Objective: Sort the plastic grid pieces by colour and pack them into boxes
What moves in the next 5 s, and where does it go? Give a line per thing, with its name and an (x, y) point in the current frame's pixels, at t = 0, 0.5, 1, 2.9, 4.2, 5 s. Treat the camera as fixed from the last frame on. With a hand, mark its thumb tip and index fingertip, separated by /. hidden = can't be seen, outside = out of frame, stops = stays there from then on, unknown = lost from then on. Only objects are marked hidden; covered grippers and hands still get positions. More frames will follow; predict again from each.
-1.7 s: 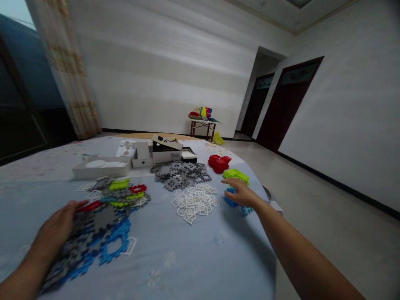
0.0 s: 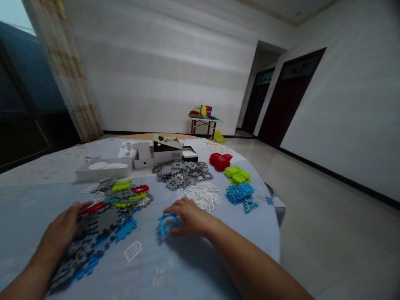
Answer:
blue plastic frame piece: (168, 225) (239, 187) hidden hidden hidden hidden
right hand: (171, 237)/(164, 213) (240, 192)/(232, 179) (221, 195)/(214, 184) (198, 197)/(195, 196) (202, 196)/(198, 196) (202, 196)/(198, 196)

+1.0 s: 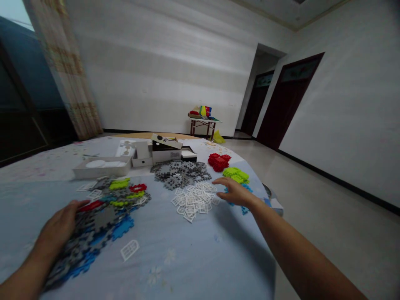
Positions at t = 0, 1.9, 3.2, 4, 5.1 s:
red plastic frame piece: (138, 188) (138, 188) (138, 188) (138, 188) (157, 215)
right hand: (219, 195)/(213, 184) (196, 196)/(193, 196) (201, 196)/(196, 196) (200, 196)/(196, 196) (198, 200)/(194, 200)

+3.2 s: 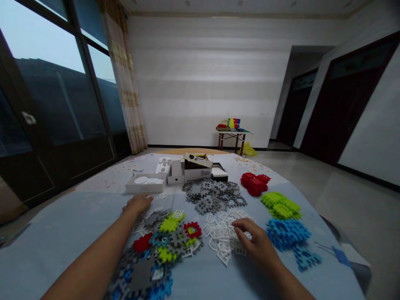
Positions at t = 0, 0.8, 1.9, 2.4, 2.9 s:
red plastic frame piece: (193, 230) (193, 230) (188, 245) (186, 212) (177, 206)
right hand: (237, 230)/(232, 228) (237, 229)/(231, 228) (234, 235)/(229, 233) (230, 240)/(224, 238) (209, 241)/(206, 233)

